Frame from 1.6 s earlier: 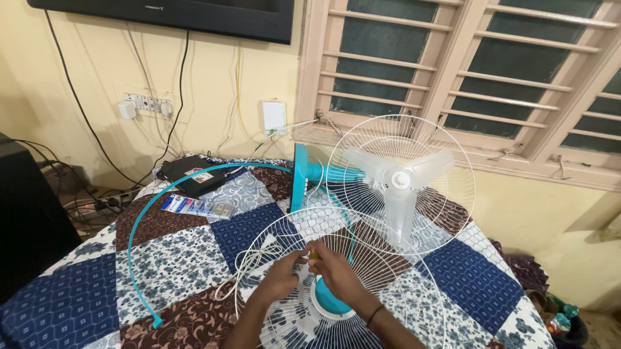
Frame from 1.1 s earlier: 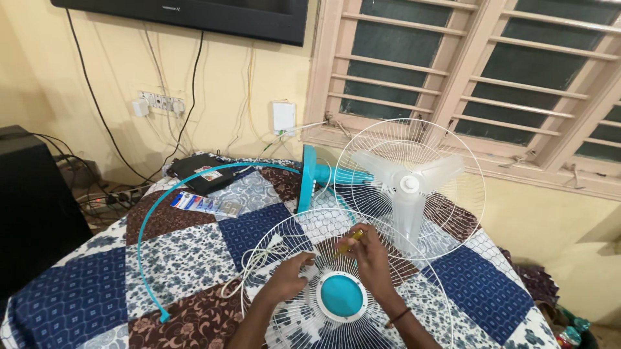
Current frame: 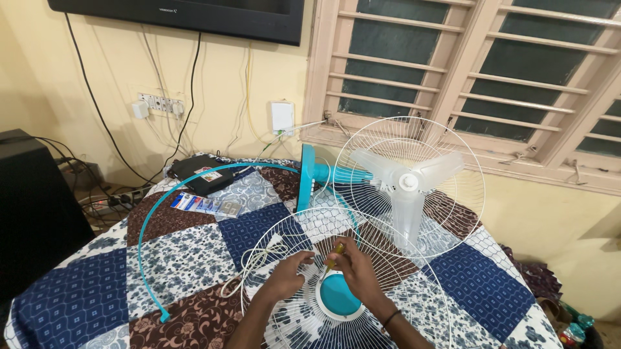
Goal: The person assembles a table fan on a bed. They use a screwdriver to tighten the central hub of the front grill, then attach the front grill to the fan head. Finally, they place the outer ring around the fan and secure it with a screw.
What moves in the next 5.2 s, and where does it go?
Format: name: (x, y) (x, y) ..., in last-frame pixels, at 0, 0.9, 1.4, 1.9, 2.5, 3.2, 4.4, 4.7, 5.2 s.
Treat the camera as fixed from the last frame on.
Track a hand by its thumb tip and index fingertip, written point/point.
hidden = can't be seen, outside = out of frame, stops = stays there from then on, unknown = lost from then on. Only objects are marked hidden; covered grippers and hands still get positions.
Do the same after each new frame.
yellow-handled screwdriver: (333, 259) (321, 258) (349, 246) (336, 255) (334, 255) (324, 256) (359, 235) (336, 251) (334, 253)
left hand: (298, 281)/(313, 254) (302, 284)/(316, 258) (318, 301)/(319, 274) (315, 301)/(317, 272) (316, 302)/(316, 272) (302, 271)/(312, 249) (307, 261)/(318, 243) (310, 256)/(318, 234) (302, 263)/(311, 238)
right hand: (333, 254)/(333, 246) (314, 260)/(327, 261) (343, 244)/(351, 229) (334, 254)/(339, 237) (332, 255)/(336, 237) (318, 260)/(322, 242) (356, 235)/(364, 218) (337, 254)/(331, 230) (338, 256)/(330, 235)

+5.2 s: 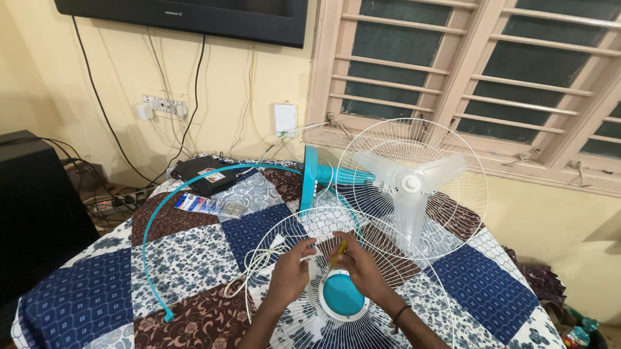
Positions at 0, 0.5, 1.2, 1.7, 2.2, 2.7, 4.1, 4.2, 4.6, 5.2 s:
yellow-handled screwdriver: (337, 254) (333, 257) (327, 259) (326, 262) (355, 244) (341, 258) (334, 262) (332, 265) (325, 266) (324, 267)
left hand: (305, 263)/(314, 240) (311, 257)/(316, 233) (327, 248)/(337, 236) (332, 250)/(342, 241) (315, 245)/(320, 230) (335, 270)/(334, 248) (336, 267)/(337, 251) (334, 270)/(334, 252) (318, 316)/(311, 270) (317, 318)/(310, 270)
right hand: (340, 257)/(333, 236) (332, 264)/(325, 244) (329, 260)/(327, 243) (328, 260)/(332, 242) (358, 245)/(354, 241) (341, 257)/(339, 246) (338, 259)/(335, 251) (336, 260)/(334, 254) (328, 260)/(326, 256) (321, 259)/(322, 257)

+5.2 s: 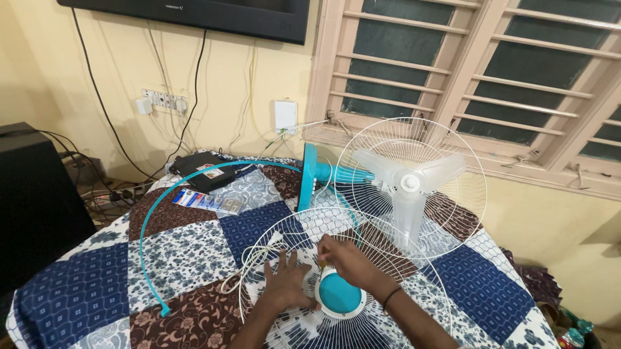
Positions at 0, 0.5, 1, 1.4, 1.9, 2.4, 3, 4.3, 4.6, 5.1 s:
yellow-handled screwdriver: (322, 265) (321, 264) (344, 262) (384, 239) (343, 244) (335, 255) (334, 254) (327, 253) (345, 251) (362, 238)
left hand: (314, 315)/(309, 267) (314, 314)/(309, 267) (315, 315)/(311, 268) (323, 302)/(317, 254) (321, 311)/(321, 269) (320, 312)/(320, 270) (321, 311)/(319, 270) (323, 311)/(320, 270) (321, 310)/(321, 269) (318, 305)/(316, 257)
right hand: (320, 256)/(321, 254) (323, 255)/(321, 246) (345, 250)/(350, 250) (391, 224)/(394, 229) (349, 239)/(346, 222) (341, 250)/(335, 240) (339, 252)/(334, 241) (320, 257)/(326, 244) (342, 245)/(348, 244) (362, 240)/(361, 229)

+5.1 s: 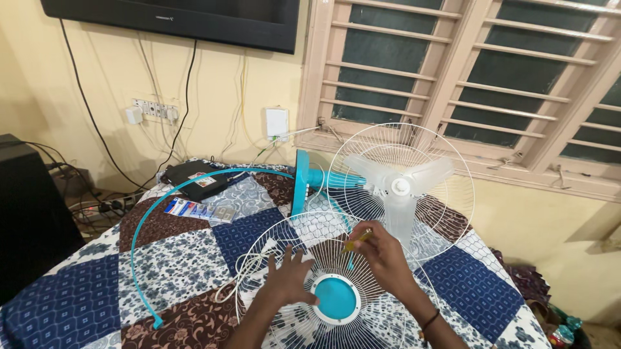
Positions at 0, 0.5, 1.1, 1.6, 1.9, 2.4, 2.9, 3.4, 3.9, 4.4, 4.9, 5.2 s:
yellow-handled screwdriver: (356, 241) (330, 257) (329, 258) (323, 260) (324, 259) (311, 265) (350, 244) (339, 248) (332, 257) stops
left hand: (314, 309)/(311, 262) (312, 310)/(312, 274) (312, 309)/(312, 275) (312, 310)/(310, 275) (313, 311)/(311, 276) (311, 311)/(311, 284) (313, 310)/(313, 276) (314, 315)/(315, 271) stops
right hand: (356, 243)/(354, 233) (334, 259)/(328, 246) (332, 260)/(325, 248) (323, 266)/(323, 258) (322, 265)/(322, 254) (309, 274)/(312, 262) (341, 245)/(349, 237) (339, 249)/(336, 226) (335, 258)/(329, 242) (333, 258)/(328, 241) (325, 266)/(325, 249) (327, 264)/(333, 242)

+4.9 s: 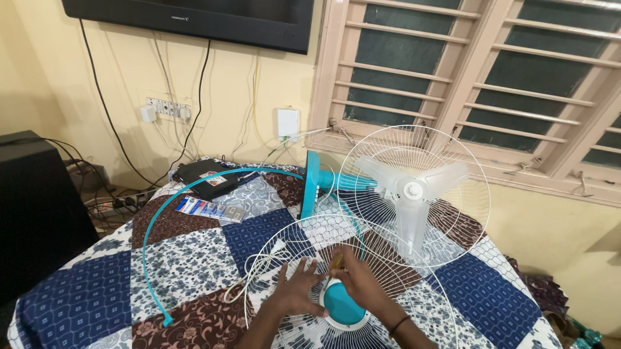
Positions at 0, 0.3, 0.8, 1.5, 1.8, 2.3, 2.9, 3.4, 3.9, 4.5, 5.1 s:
yellow-handled screwdriver: (335, 265) (338, 264) (330, 266) (349, 260) (353, 251) (341, 266) (335, 266) (333, 266) (327, 266) (333, 267) (447, 271)
left hand: (325, 322)/(324, 274) (323, 322)/(322, 275) (323, 323)/(322, 274) (325, 322)/(323, 275) (325, 322)/(324, 275) (309, 300)/(319, 270) (305, 300)/(316, 267) (308, 300)/(317, 269) (307, 300)/(322, 268) (306, 304)/(318, 272) (269, 269)/(251, 244)
right hand: (333, 271)/(333, 254) (334, 269)/(340, 247) (327, 271)/(331, 253) (341, 260)/(350, 245) (350, 255)/(355, 229) (340, 267)/(337, 246) (329, 270)/(330, 253) (328, 271)/(330, 260) (326, 269)/(328, 257) (329, 267)/(339, 256) (446, 264)/(461, 253)

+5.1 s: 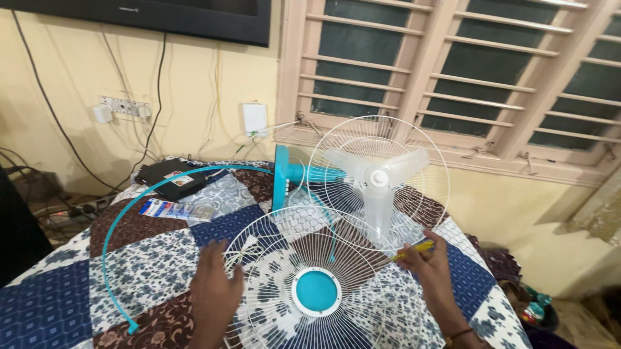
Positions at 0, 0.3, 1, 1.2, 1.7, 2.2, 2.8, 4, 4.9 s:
yellow-handled screwdriver: (411, 251) (401, 270) (404, 269) (376, 282) (368, 292) stops
white wire front grill with teal hub: (316, 291) (318, 295) (284, 235) (274, 223) (309, 241) (308, 229) (356, 231) (399, 229) (414, 221)
teal table fan with white blades and rear grill: (353, 176) (353, 176) (353, 176) (353, 176) (353, 176) (353, 176) (353, 176) (354, 178) (350, 192)
left hand: (240, 266)/(221, 242) (233, 286)/(230, 284) (183, 259)/(191, 250) (176, 262)/(180, 251) (215, 268)/(223, 260) (214, 268)/(222, 263) (257, 253)/(276, 243) (317, 221)/(322, 222) (337, 263)/(326, 248)
right hand: (410, 245)/(423, 233) (396, 264)/(402, 263) (422, 273)/(419, 278) (378, 289)/(387, 292) (384, 297)/(386, 288) (384, 304)/(419, 268) (421, 300)/(421, 287) (449, 306)/(453, 295) (449, 303)/(454, 295)

